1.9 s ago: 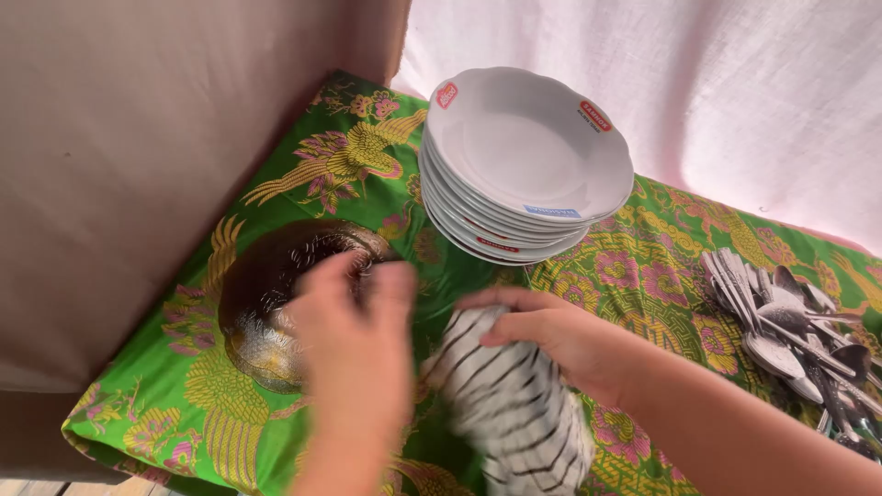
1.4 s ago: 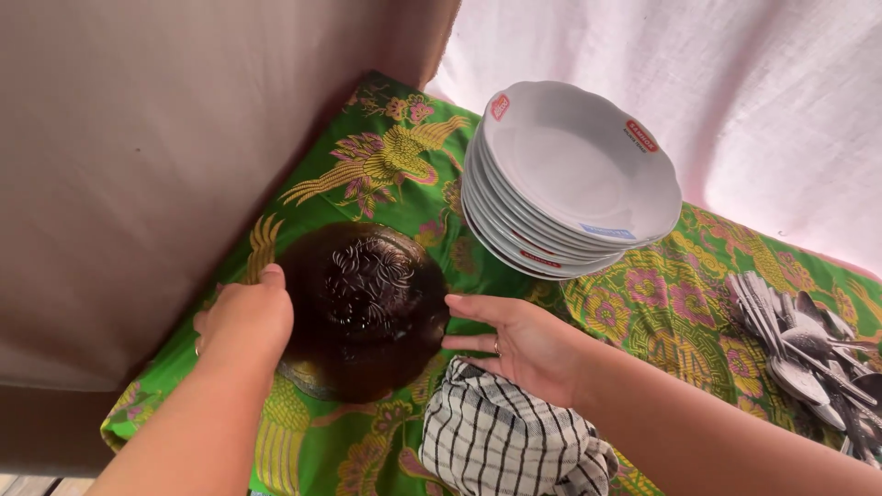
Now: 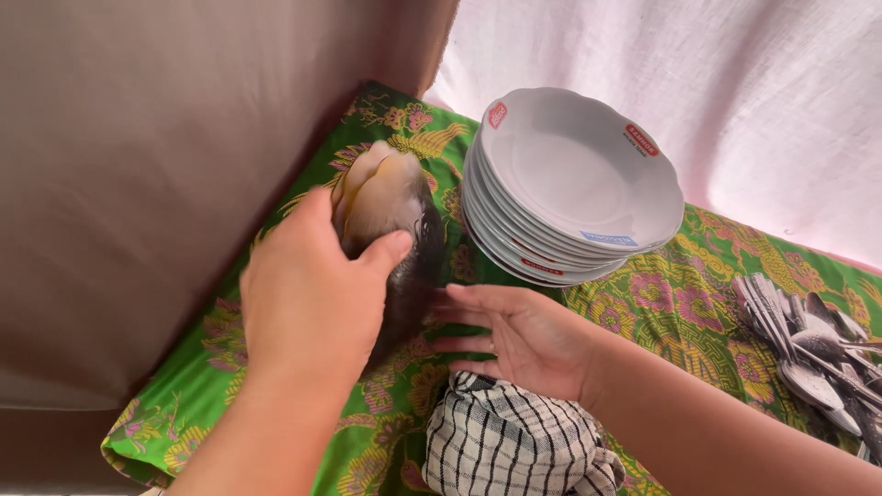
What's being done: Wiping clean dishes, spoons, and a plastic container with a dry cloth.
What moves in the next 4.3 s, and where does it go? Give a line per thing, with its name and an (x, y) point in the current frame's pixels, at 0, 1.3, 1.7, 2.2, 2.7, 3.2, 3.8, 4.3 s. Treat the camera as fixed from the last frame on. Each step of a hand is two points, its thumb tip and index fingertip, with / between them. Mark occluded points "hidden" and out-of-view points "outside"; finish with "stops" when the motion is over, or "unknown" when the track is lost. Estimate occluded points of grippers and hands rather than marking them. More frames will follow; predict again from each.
dark amber glass plate: (389, 248) (381, 297) stops
black and white checked cloth: (517, 438) (564, 448) (582, 440) (709, 402) outside (866, 480) (743, 388) (659, 453)
pile of metal spoons and forks: (813, 351) (813, 351) (813, 351) (813, 351) (813, 351) (812, 401) (727, 369) (668, 413)
left hand: (405, 237)/(344, 209) (408, 388)/(423, 333) (516, 338)/(506, 291) (720, 462)/(691, 375) outside outside (817, 418)/(823, 388) (699, 439)/(717, 407)
right hand: (456, 287)/(424, 299) (500, 407)/(493, 368) (530, 393)/(517, 365) (817, 393)/(809, 363) outside/(868, 474) outside (798, 421)/(831, 375) (750, 464)/(746, 399)

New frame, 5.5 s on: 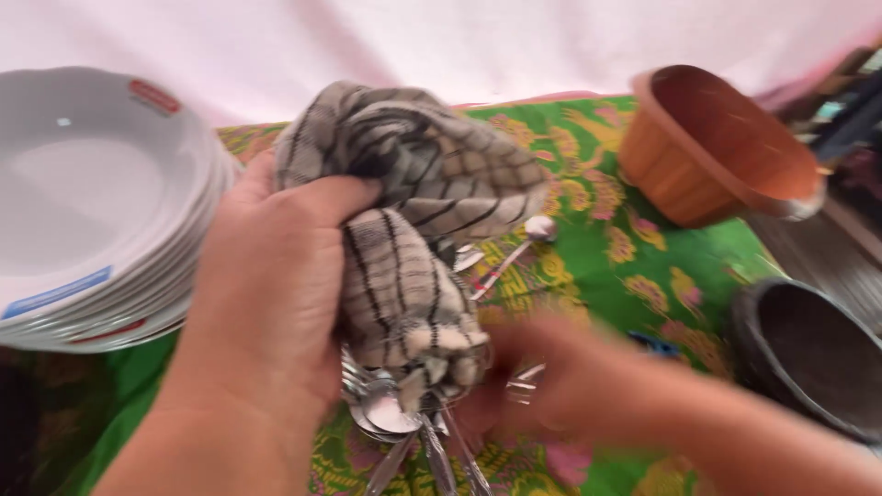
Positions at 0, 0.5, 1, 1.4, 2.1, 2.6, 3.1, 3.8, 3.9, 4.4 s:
black and white checked cloth: (407, 220) (499, 283) (591, 317) (576, 313) (465, 358) (541, 337) (597, 275) (493, 181) (439, 146) (420, 108)
pile of metal spoons and forks: (407, 406) (500, 394) stops
brown plastic container: (717, 149) (717, 149) (702, 139) (683, 127) (752, 141) (797, 150) (720, 124) (504, 172) (498, 162) (487, 116)
left hand: (368, 172)/(373, 122) (478, 219)/(497, 182) (559, 254)/(555, 214) (537, 241)/(516, 232) (418, 287)/(420, 277) (509, 270)/(500, 258) (580, 193)/(568, 180) (537, 183)/(478, 160) (476, 183)/(423, 158) (505, 162)/(444, 122)
right hand: (482, 433)/(459, 396) (560, 330)/(547, 329) (775, 149)/(675, 205) (693, 178)/(655, 187) unknown

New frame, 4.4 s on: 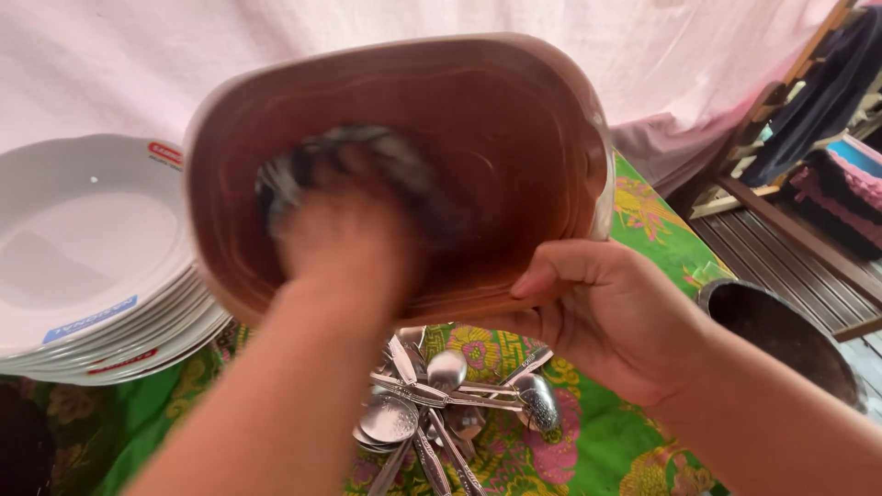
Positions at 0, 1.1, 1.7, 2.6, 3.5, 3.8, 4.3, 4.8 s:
black and white checked cloth: (361, 172) (500, 258) (323, 242) (372, 179) (465, 203) (332, 161) (465, 177) (445, 224)
brown plastic container: (400, 179) (391, 230) (399, 219) (382, 194) (384, 210) (405, 175) (391, 201) (394, 197)
left hand: (438, 212)/(386, 181) (485, 238)/(477, 224) (398, 237)/(391, 180) (468, 197)/(445, 202) (474, 204)/(460, 186) (406, 191)/(375, 147) (469, 205)/(444, 170) (479, 200)/(468, 179)
right hand: (532, 271)/(498, 272) (553, 281)/(506, 269) (555, 266)/(525, 248) (550, 267)/(514, 258) (544, 282)/(517, 248) (557, 275)/(513, 254) (561, 269)/(522, 260) (569, 268)/(525, 248)

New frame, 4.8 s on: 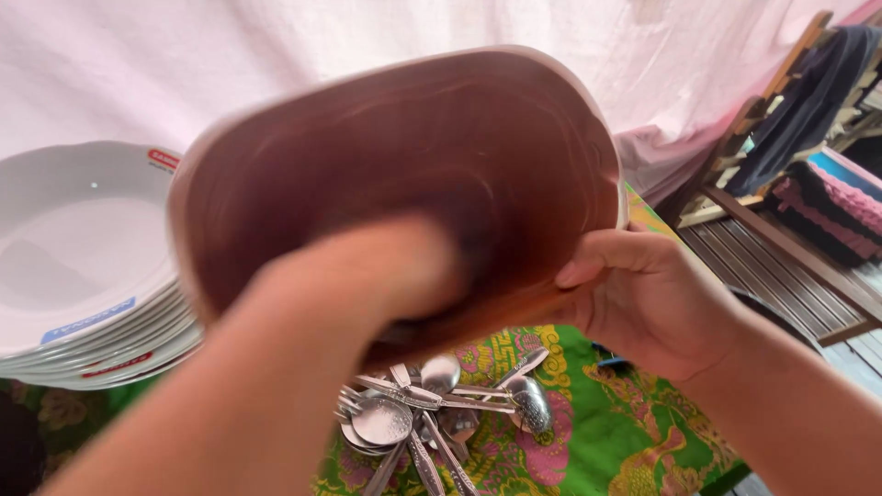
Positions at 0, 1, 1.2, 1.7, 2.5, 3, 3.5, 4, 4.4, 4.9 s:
black and white checked cloth: (448, 227) (373, 264) (362, 233) (308, 79) (461, 411) (328, 481) outside outside (292, 440) (246, 488)
pile of metal spoons and forks: (413, 406) (413, 406) (413, 406) (413, 406) (413, 406) (413, 406) (284, 457) (349, 414) (382, 378) (387, 392)
brown plastic container: (400, 200) (415, 194) (411, 238) (499, 254) (585, 179) (596, 162) stops
left hand: (481, 203)/(469, 183) (518, 314)/(436, 268) (492, 343)/(473, 291) (422, 135)/(431, 55) (479, 420)/(443, 388) (349, 463)/(304, 451) outside (254, 457)/(214, 459) (311, 457)/(300, 435) (338, 437)/(347, 386)
right hand: (570, 268)/(526, 249) (576, 219)/(540, 214) (544, 157)/(512, 186) (539, 210)/(559, 211) (596, 182)/(616, 175) (498, 258)/(497, 234) (393, 473)/(321, 418) (407, 332)/(360, 310) (437, 262)/(426, 257) (436, 329)/(407, 304)

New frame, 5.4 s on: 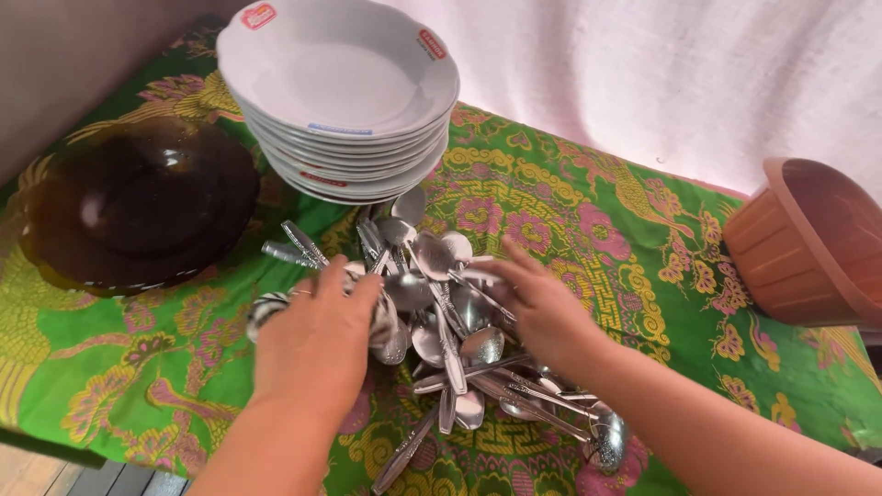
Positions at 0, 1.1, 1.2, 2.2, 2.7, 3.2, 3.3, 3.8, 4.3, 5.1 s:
black and white checked cloth: (310, 310) (492, 237) (443, 234) (389, 236) (363, 198) (414, 210) (374, 163) (353, 167) (513, 180) (378, 114)
pile of metal spoons and forks: (434, 320) (517, 366) stops
metal spoon: hidden (527, 315) (480, 327) (469, 328) (454, 342) (488, 322) (482, 296) (510, 272) (588, 301) (536, 235)
left hand: (344, 328)/(366, 281) (505, 263)/(432, 187) (487, 260)/(424, 178) (450, 237)/(387, 208) (294, 88)/(391, 96) (447, 221)/(385, 161) (418, 170)/(341, 131) (364, 131)/(363, 129) (484, 107)/(558, 102) (426, 62)/(447, 80)
right hand: (500, 285)/(485, 261) (508, 333)/(491, 332) (495, 341)/(485, 347) (489, 354)/(500, 377) (517, 376)/(507, 416) (535, 371)/(523, 416) (553, 359)/(535, 403) (594, 359)/(578, 404) (638, 337)/(668, 366) (604, 354)/(581, 396)

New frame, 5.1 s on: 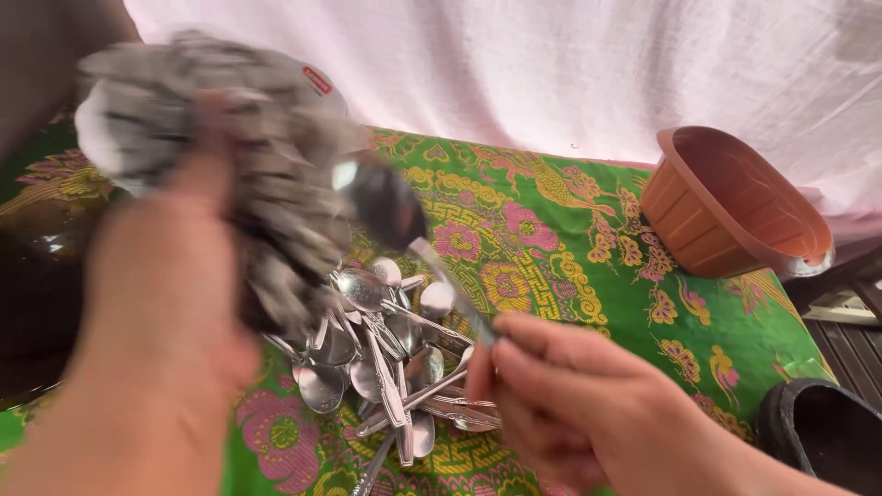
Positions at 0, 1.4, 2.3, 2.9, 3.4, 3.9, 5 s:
black and white checked cloth: (241, 165) (402, 172) (238, 110) (296, 116) (339, 170) (386, 234) (379, 233)
metal spoon: (425, 255) (483, 285) (410, 246) (418, 276) (437, 309) (470, 347) (459, 327)
left hand: (267, 112)/(317, 119) (429, 196)/(387, 142) (316, 121)/(235, 77) (316, 118)/(290, 104) (279, 117)/(296, 115) (422, 225)/(350, 182) (419, 218)/(367, 185)
right hand: (504, 358)/(490, 403) (518, 317)/(537, 362) (494, 328)/(486, 367) (535, 366)/(577, 404) (495, 343)/(541, 381) (484, 359)/(486, 386) (501, 354)/(536, 403)

